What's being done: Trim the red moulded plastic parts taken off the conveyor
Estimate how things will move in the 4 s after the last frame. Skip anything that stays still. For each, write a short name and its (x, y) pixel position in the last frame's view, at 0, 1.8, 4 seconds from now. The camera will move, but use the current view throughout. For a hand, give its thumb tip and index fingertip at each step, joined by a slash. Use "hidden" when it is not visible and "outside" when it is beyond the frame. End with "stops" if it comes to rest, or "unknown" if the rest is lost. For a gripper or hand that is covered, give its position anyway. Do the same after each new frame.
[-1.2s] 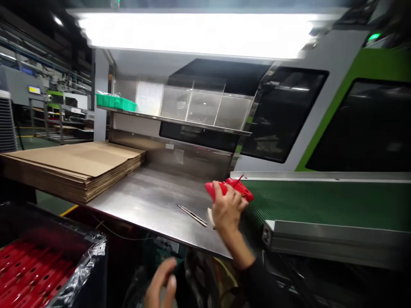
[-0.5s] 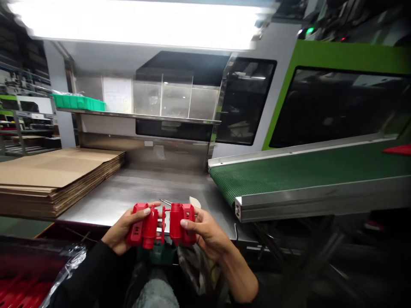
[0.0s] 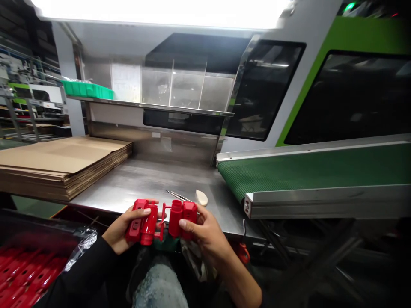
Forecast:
red moulded plastic part: (143, 222) (123, 243) (104, 285)
red moulded plastic part: (183, 220) (176, 202) (176, 202)
thin red plastic sprue: (162, 222) (152, 240) (155, 191)
slim metal trimming tool: (180, 197) (180, 197) (137, 260)
left hand: (151, 212)/(156, 203) (135, 231)/(130, 221) (106, 257)/(123, 246)
right hand: (183, 222)/(180, 206) (145, 248)/(142, 258) (161, 262)/(154, 253)

